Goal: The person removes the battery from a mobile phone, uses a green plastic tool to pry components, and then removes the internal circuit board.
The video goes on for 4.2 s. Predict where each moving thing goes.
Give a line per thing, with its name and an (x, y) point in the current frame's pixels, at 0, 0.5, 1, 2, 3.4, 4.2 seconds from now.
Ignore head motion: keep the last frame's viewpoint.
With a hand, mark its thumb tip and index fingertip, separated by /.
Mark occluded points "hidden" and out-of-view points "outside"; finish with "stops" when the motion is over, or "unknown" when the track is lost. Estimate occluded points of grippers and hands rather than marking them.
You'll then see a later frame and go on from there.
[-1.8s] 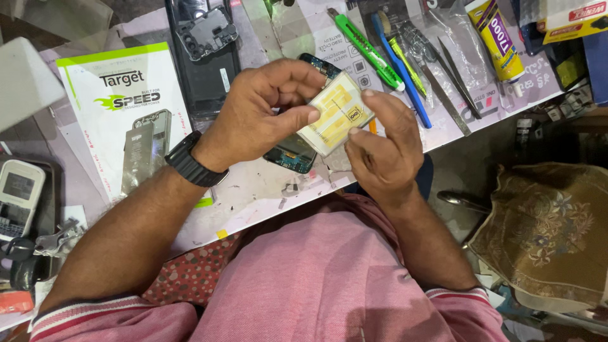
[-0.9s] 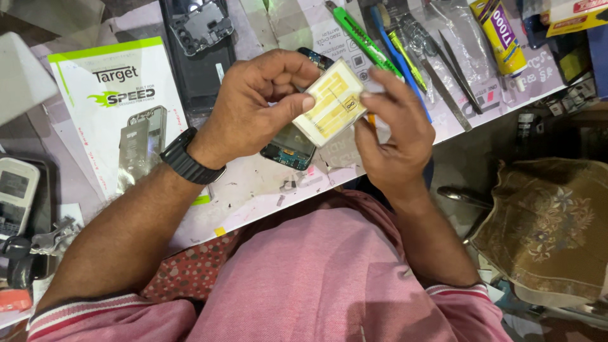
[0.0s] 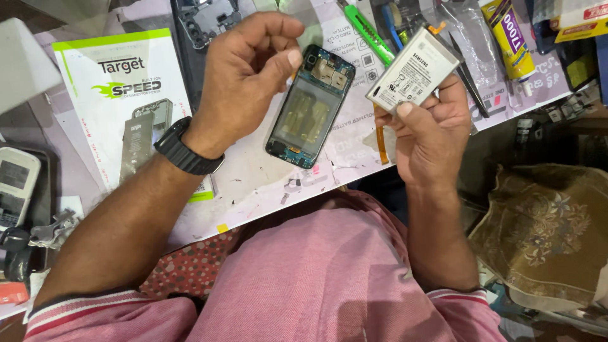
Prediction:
white Samsung phone battery: (413, 72) (417, 78) (410, 82) (426, 127) (409, 111) (400, 109)
opened smartphone with exposed circuit board: (310, 107) (318, 101) (319, 103) (320, 93) (318, 99) (310, 66)
left hand: (302, 51)/(303, 29) (324, 132)/(290, 51) (323, 132)/(290, 50) (327, 125)/(297, 56) (306, 91)/(298, 66) (290, 48)/(284, 28)
right hand: (404, 101)/(421, 68) (415, 101)/(425, 77) (419, 98)/(424, 74) (440, 133)/(454, 104) (423, 117)/(445, 90) (415, 115)/(434, 91)

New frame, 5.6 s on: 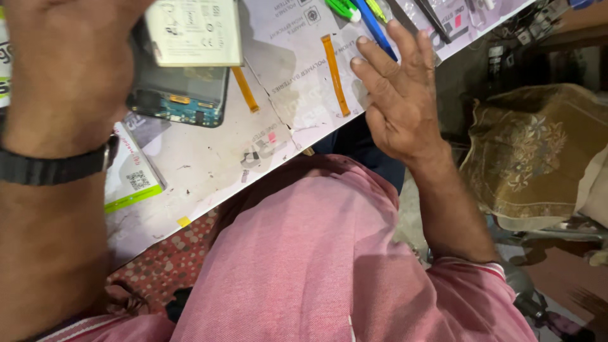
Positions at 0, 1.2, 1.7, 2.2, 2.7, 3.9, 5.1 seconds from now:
white Samsung phone battery: (195, 21) (180, 21) (172, 17) (239, 72) (249, 76) (277, 75) (332, 79)
opened smartphone with exposed circuit board: (182, 57) (167, 54) (158, 52) (226, 79) (239, 80) (230, 87) (237, 72)
orange flex cable: (335, 76) (356, 54) (346, 71) stops
orange flex cable: (244, 87) (244, 87) (233, 61) (308, 97) stops
left hand: (129, 1)/(141, 19) outside/(161, 4) outside/(156, 14) (225, 49)/(242, 54) (246, 62)/(231, 62) (242, 63)/(226, 86) (208, 74)/(225, 69)
right hand: (374, 91)/(354, 61) (315, 156)/(333, 65) (249, 178)/(246, 87) (318, 133)/(339, 64) (363, 95)/(370, 79) (302, 62)/(298, 42) (347, 62)/(345, 36)

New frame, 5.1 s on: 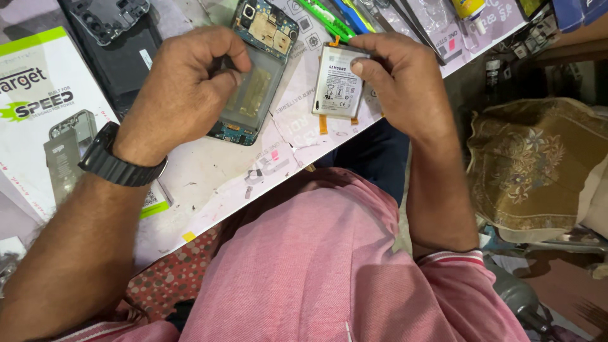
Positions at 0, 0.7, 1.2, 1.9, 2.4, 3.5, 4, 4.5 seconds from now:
white Samsung phone battery: (340, 82) (337, 90) (345, 95) (344, 94) (341, 97) (343, 102) stops
opened smartphone with exposed circuit board: (254, 73) (254, 68) (253, 68) (259, 76) (256, 81) (252, 90) (252, 97) (252, 96)
left hand: (227, 75)/(243, 70) (234, 76)/outside (233, 79)/(230, 7) (241, 88)/(231, 13) (239, 88)/(244, 39) (247, 95)/(256, 64) (241, 100)/(253, 54) (249, 96)/(263, 62)
right hand: (354, 66)/(352, 43) (354, 61)/(359, 43) (381, 87)/(384, 59) (370, 112)/(375, 99) (363, 111)/(376, 89) (316, 125)/(321, 112) (273, 187)/(272, 182) (268, 172)/(267, 164)

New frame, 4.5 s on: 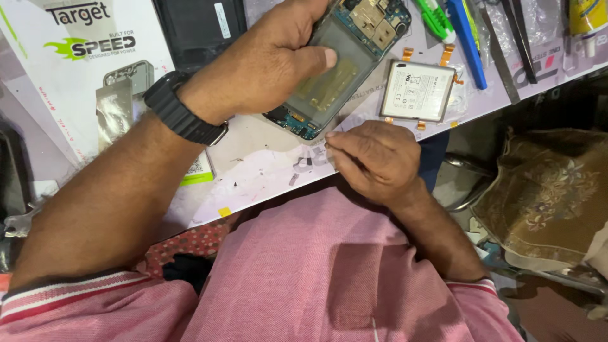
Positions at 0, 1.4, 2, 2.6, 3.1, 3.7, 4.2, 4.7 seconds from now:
opened smartphone with exposed circuit board: (337, 59) (332, 53) (350, 38) (335, 64) (331, 75) (327, 90) (315, 119) (319, 125)
green plastic utility knife: (432, 13) (432, 13) (432, 13) outside (548, 46) (447, 121) (442, 139) (447, 157)
left hand: (333, 58)/(361, 22) (333, 43)/outside (353, 33)/(375, 8) (347, 57)/(360, 37) (346, 71)/(357, 52) (347, 81)/(352, 56) (340, 110)/(359, 63) (341, 121)/(350, 96)
right hand: (328, 146)/(333, 137) (307, 135)/(324, 112) (444, 80)/(454, 65) outside (595, 107)/(550, 30) (424, 125)/(443, 112) (423, 130)/(445, 123) (433, 149)/(450, 146)

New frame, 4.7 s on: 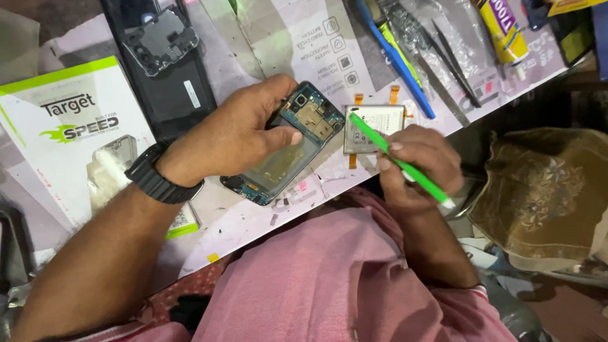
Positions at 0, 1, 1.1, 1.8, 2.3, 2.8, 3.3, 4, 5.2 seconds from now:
opened smartphone with exposed circuit board: (283, 143) (293, 133) (293, 133) (290, 134) (290, 135) (291, 136) (289, 136) (291, 137) (287, 143)
green plastic utility knife: (398, 159) (411, 151) (410, 150) (395, 155) (416, 130) (423, 120) (423, 114) (432, 121) (340, 164)
right hand: (388, 153)/(402, 148) (399, 145)/(407, 136) (398, 144)/(406, 135) (377, 150)/(381, 137) (403, 130)/(405, 118) (415, 117)/(412, 106) (419, 110)/(411, 104) (423, 118)/(419, 111) (327, 163)/(323, 160)

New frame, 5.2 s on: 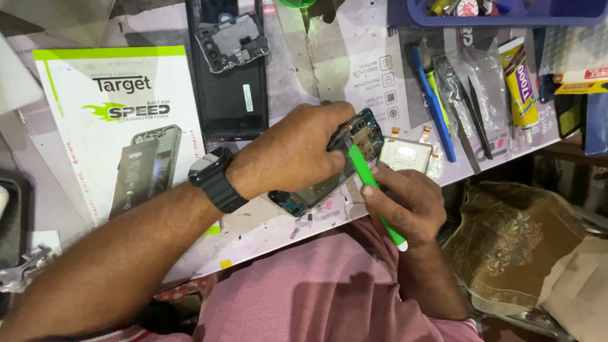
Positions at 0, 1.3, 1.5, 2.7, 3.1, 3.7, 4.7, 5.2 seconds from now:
right hand: (360, 189)/(366, 189) (358, 198)/(362, 190) (359, 198)/(364, 190) (356, 195)/(362, 186) (356, 193)/(360, 184) (359, 194)/(363, 183) (365, 182)/(370, 181) (370, 178)/(380, 181)

